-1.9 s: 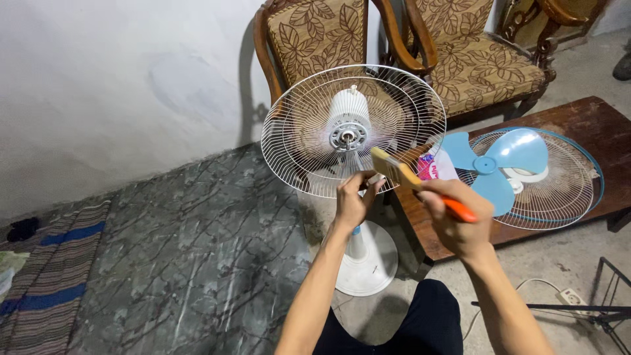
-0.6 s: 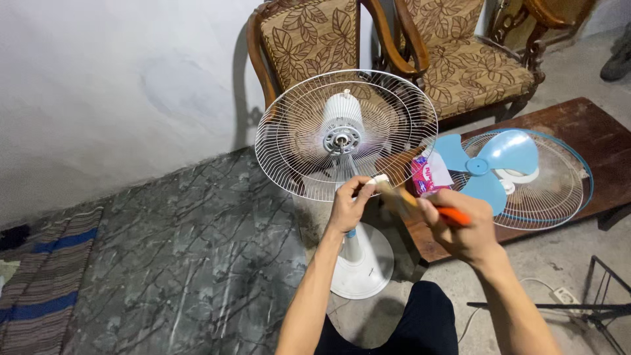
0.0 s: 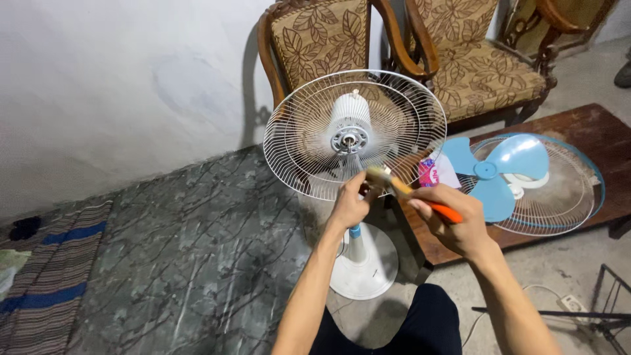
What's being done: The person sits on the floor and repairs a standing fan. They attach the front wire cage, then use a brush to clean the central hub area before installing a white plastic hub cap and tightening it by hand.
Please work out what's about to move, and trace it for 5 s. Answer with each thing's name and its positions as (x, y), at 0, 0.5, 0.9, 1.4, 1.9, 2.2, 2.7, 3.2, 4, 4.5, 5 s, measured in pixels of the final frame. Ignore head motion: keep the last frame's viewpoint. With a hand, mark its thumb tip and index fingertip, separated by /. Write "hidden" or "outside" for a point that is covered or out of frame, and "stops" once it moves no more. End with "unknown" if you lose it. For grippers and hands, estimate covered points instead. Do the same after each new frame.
paintbrush with orange handle: (412, 194) (423, 185) (430, 198) (416, 190) (436, 171) (434, 179) (430, 181) (419, 193) (411, 191) (409, 184) (408, 184)
white plastic ring nut: (379, 177) (374, 179) (376, 177) (375, 178) (380, 175) (382, 178) (385, 176) (377, 183) (375, 171) (366, 171) (369, 172)
right hand: (417, 202)/(418, 195) (425, 195)/(425, 189) (428, 186)/(430, 189) (422, 188)/(428, 190) (432, 180)/(433, 177) (432, 183)/(434, 180) (428, 191)/(428, 186) (424, 190)/(423, 190) (412, 206)/(416, 197) (407, 198)/(411, 189) (412, 195)/(418, 186)

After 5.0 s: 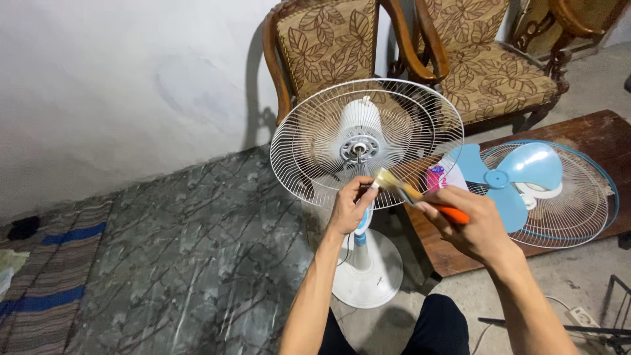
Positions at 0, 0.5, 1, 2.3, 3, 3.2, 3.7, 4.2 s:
paintbrush with orange handle: (420, 197) (419, 196) (429, 194) (402, 220) (440, 204) (439, 207) (415, 210) (401, 224)
white plastic ring nut: (378, 181) (377, 182) (373, 181) (365, 178) (372, 187) (368, 186) (371, 181) (374, 185)
left hand: (375, 191)/(377, 184) (376, 190)/(379, 185) (370, 190)/(374, 184) (350, 177)/(362, 172) (377, 195)/(369, 190) (370, 191)/(362, 174) (368, 184)/(366, 167) (367, 187)/(368, 174)
right hand: (424, 208)/(429, 199) (423, 208)/(423, 195) (428, 203)/(430, 195) (404, 228)/(407, 216) (454, 211)/(447, 202) (449, 217)/(445, 208) (419, 217)/(420, 213) (410, 225)/(411, 218)

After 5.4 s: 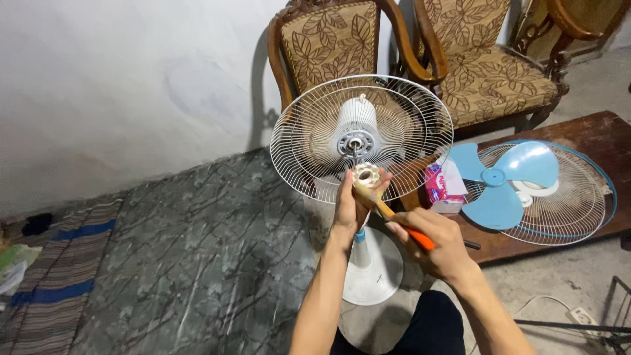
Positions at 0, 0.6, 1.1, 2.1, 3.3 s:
paintbrush with orange handle: (392, 217) (401, 198) (390, 214) (405, 188) (402, 175)
white plastic ring nut: (366, 176) (367, 182) (362, 177) (367, 183) (357, 162)
left hand: (346, 173)/(373, 168) (347, 174)/(369, 167) (342, 173)/(362, 166) (373, 197)/(351, 169) (330, 149)/(307, 131)
right hand: (397, 225)/(399, 217) (400, 208)/(404, 202) (392, 217)/(396, 211) (377, 184)/(377, 171) (358, 180)/(367, 152)

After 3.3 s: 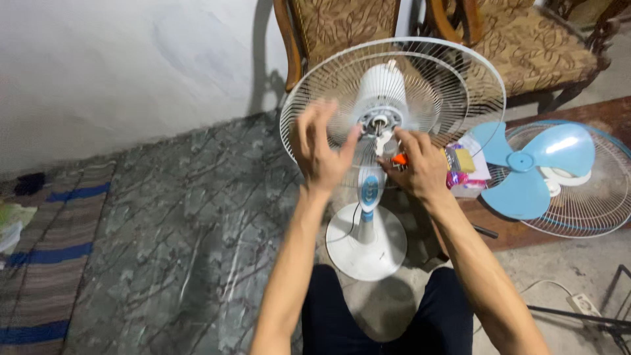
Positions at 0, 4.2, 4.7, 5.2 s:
paintbrush with orange handle: (434, 160) (427, 180) (429, 178) (413, 153)
white plastic ring nut: (384, 142) (391, 160) (391, 159) (372, 130)
right hand: (381, 162)/(397, 132) (382, 175)/(399, 150) (384, 173)/(400, 147) (369, 149)/(382, 123)

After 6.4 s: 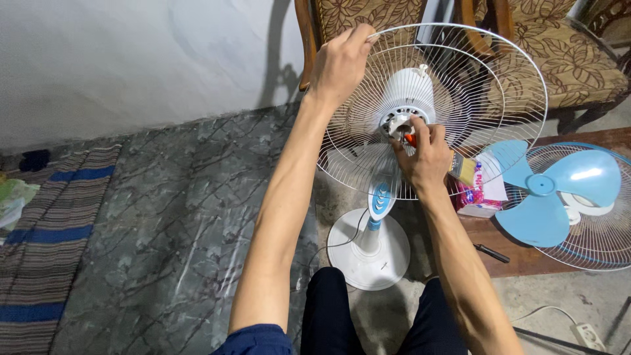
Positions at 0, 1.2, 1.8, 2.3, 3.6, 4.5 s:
paintbrush with orange handle: (440, 157) (442, 160) (442, 159) (446, 157) (456, 161) (453, 162)
white plastic ring nut: (400, 125) (406, 125) (406, 126) (410, 127) (412, 136) (411, 131)
white wire fan cage: (424, 114) (431, 114) (429, 115) (431, 115) (446, 117) (435, 128)
left hand: (370, 39)/(371, 36) (375, 38)/(378, 33) (372, 40)/(375, 34) (372, 38)/(376, 32) (385, 55)/(393, 46) (377, 49)/(382, 46)
right hand: (395, 143)/(414, 117) (397, 139)/(419, 117) (408, 148)/(411, 117) (398, 145)/(410, 114) (409, 152)/(417, 126) (401, 152)/(412, 120)

